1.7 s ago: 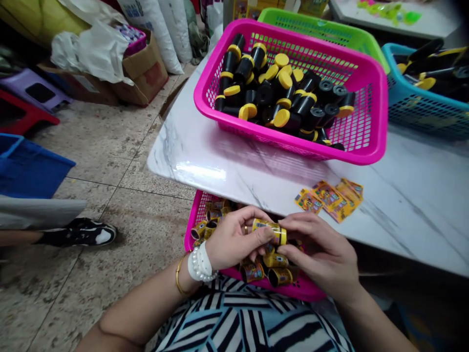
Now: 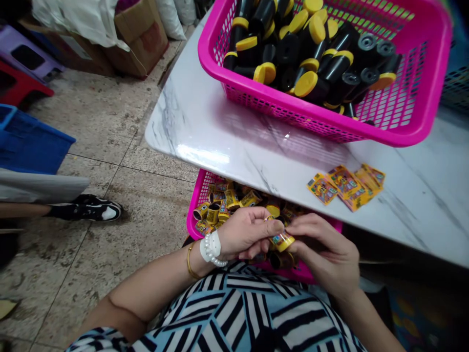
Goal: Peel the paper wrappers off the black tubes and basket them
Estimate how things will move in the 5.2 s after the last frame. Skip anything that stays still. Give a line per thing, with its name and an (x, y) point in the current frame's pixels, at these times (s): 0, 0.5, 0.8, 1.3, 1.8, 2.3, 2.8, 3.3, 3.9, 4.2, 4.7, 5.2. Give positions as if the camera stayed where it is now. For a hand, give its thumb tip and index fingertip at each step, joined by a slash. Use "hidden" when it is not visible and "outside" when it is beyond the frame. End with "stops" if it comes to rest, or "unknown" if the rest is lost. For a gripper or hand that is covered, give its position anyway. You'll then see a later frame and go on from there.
black tube with yellow wrapper: (279, 238) (281, 237) (276, 234) (277, 229) (279, 229) (280, 230) (279, 227) (282, 232) (281, 211) (282, 211) (278, 214) hidden
left hand: (289, 222)/(276, 230) (288, 218)/(280, 235) (288, 219)/(272, 237) (291, 214)/(273, 236) (292, 210)/(276, 230) (288, 213)/(278, 233) (284, 214)/(272, 241) (292, 227)/(277, 236) (293, 214)/(283, 209) (299, 226)/(285, 219) (285, 219)/(276, 210) (296, 206)/(286, 216)
right hand: (288, 243)/(288, 233) (292, 246)/(290, 241) (290, 248)/(288, 238) (285, 244)/(278, 238) (289, 244)/(290, 228) (285, 242)/(285, 233) (286, 243)/(283, 241) (316, 207)/(320, 195) (282, 232)/(295, 214) (284, 230)/(290, 221) (315, 205)/(314, 196) (311, 205)/(311, 198)

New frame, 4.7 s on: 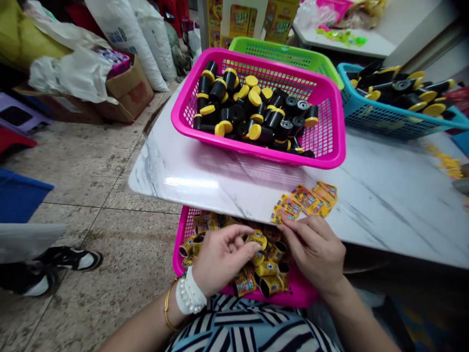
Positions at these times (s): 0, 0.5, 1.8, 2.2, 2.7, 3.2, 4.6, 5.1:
yellow printed wrapper: (287, 209) (289, 211) (264, 215) (255, 214) (248, 222) (238, 194) (251, 231) (252, 251)
black tube with yellow cap: (260, 133) (260, 133) (260, 133) (260, 133) (260, 133) (293, 140) (262, 233) (258, 251)
left hand: (260, 244)/(256, 236) (268, 231)/(263, 241) (258, 228)/(257, 226) (250, 219)/(249, 227) (251, 213)/(250, 220) (238, 194)/(238, 203) (268, 246)/(265, 226) (269, 264)/(269, 235)
right hand: (286, 226)/(283, 219) (283, 227)/(281, 221) (270, 224)/(271, 233) (263, 223)/(263, 234) (275, 164)/(269, 161) (281, 157)/(276, 131) (276, 243)/(274, 220) (267, 258)/(268, 247)

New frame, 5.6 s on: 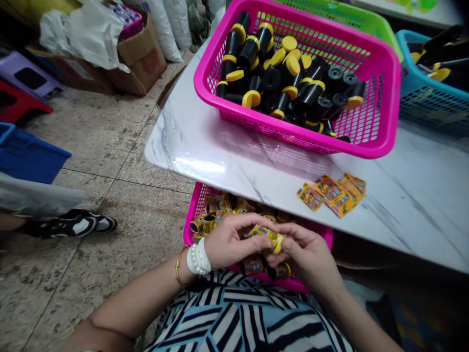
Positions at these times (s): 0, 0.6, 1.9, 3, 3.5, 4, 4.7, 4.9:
yellow printed wrapper: (266, 237) (274, 243) (226, 211) hidden hidden hidden hidden hidden
black tube with yellow cap: (269, 240) (276, 248) (228, 214) hidden hidden hidden hidden hidden
yellow printed wrapper: (311, 197) (311, 197) (308, 193) (313, 197) (291, 203) (291, 202) (275, 200) (259, 183)
left hand: (274, 239)/(278, 231) (279, 236)/(272, 241) (237, 213)/(232, 217) (292, 217)/(284, 208) (277, 192)/(275, 200) (280, 206)/(278, 198) (276, 201)/(272, 205) (264, 179)/(259, 190)
right hand: (278, 241)/(271, 228) (284, 256)/(286, 249) (303, 223)/(311, 199) (307, 205)/(306, 204) (299, 197)/(294, 205) (293, 202)/(290, 214) (284, 204)/(277, 216) (309, 137)/(302, 147)

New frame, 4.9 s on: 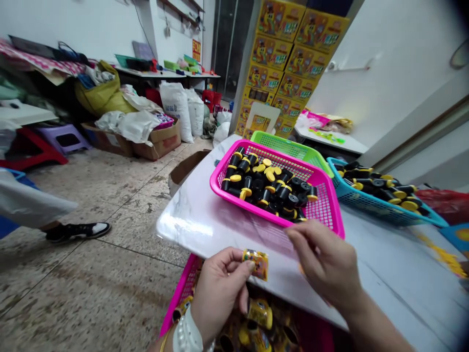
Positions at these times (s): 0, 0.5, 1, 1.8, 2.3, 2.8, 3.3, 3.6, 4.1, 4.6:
yellow printed wrapper: (256, 264) (244, 248) (244, 245) (252, 253) (252, 261) (263, 272) (253, 284) (255, 297) (251, 307) (258, 310)
black tube with yellow cap: hidden hidden (246, 186) (272, 259) (269, 271) (279, 279) (261, 288) (262, 300) (259, 313) (262, 311)
left hand: (260, 262)/(256, 271) (246, 245)/(241, 248) (245, 241)/(239, 244) (252, 245)/(250, 255) (251, 249)/(249, 257) (251, 266)/(247, 255) (274, 305)/(267, 287) (267, 304)/(264, 290) (269, 308)/(268, 303) (262, 308)/(260, 286)
right hand: (287, 233)/(284, 238) (246, 200)/(235, 196) (248, 193)/(244, 186) (276, 266)/(272, 249) (274, 282)/(271, 265) (280, 291)/(289, 273) (274, 305)/(273, 279) (273, 318)/(273, 295) (272, 329)/(270, 309) (272, 333)/(274, 308)

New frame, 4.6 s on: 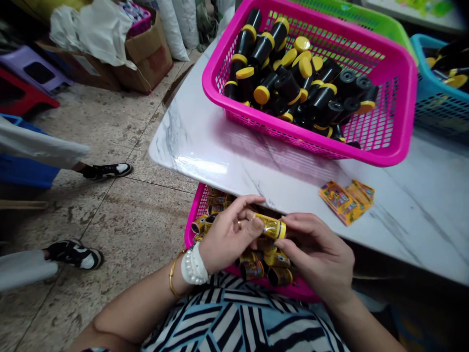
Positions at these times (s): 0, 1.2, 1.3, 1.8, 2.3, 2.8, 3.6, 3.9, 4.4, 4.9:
yellow printed wrapper: (267, 227) (265, 251) (262, 246) (266, 246) (266, 251) (266, 253) (230, 210) hidden hidden hidden
black tube with yellow cap: (270, 228) (267, 252) (261, 246) (264, 245) (268, 254) (267, 256) (230, 210) hidden hidden hidden
yellow printed wrapper: (333, 196) (333, 196) (333, 196) (333, 196) (333, 196) (333, 196) (334, 190) (309, 215) (282, 238) (287, 232)
left hand: (272, 227)/(270, 208) (280, 272)/(284, 247) (280, 272)/(275, 230) (273, 260)/(279, 244) (275, 245)/(260, 252) (274, 236)/(266, 254) (232, 201)/(222, 202) (267, 228)/(263, 220) (272, 224)/(270, 228) (280, 230)/(275, 235)
right hand: (279, 243)/(285, 226) (276, 248)/(273, 246) (272, 250)/(272, 241) (276, 244)/(272, 244) (273, 261)/(268, 242) (281, 262)/(274, 260) (335, 195)/(336, 194) (315, 221)/(317, 213) (287, 229)/(290, 246) (293, 231)/(293, 242)

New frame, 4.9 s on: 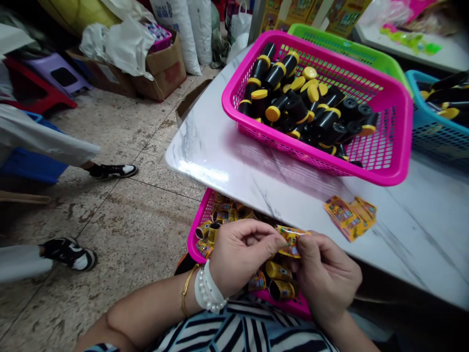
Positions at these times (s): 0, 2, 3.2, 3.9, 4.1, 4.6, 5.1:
yellow printed wrapper: (292, 242) (258, 212) (268, 241) (254, 246) (259, 254) (268, 257) (269, 260)
black tube with yellow cap: hidden (357, 152) (291, 250) (270, 253) (266, 257) (272, 258) (270, 262)
left hand: (286, 238)/(281, 243) (259, 210)/(253, 215) (279, 242)/(272, 230) (267, 261)/(267, 244) (279, 271)/(277, 255) (279, 275)/(276, 257) (279, 271)/(281, 261)
right hand: (298, 241)/(297, 252) (329, 170)/(334, 112) (275, 253)/(280, 232) (281, 266)/(280, 238) (280, 272)/(276, 253) (281, 275)/(280, 255) (276, 275)/(277, 260)

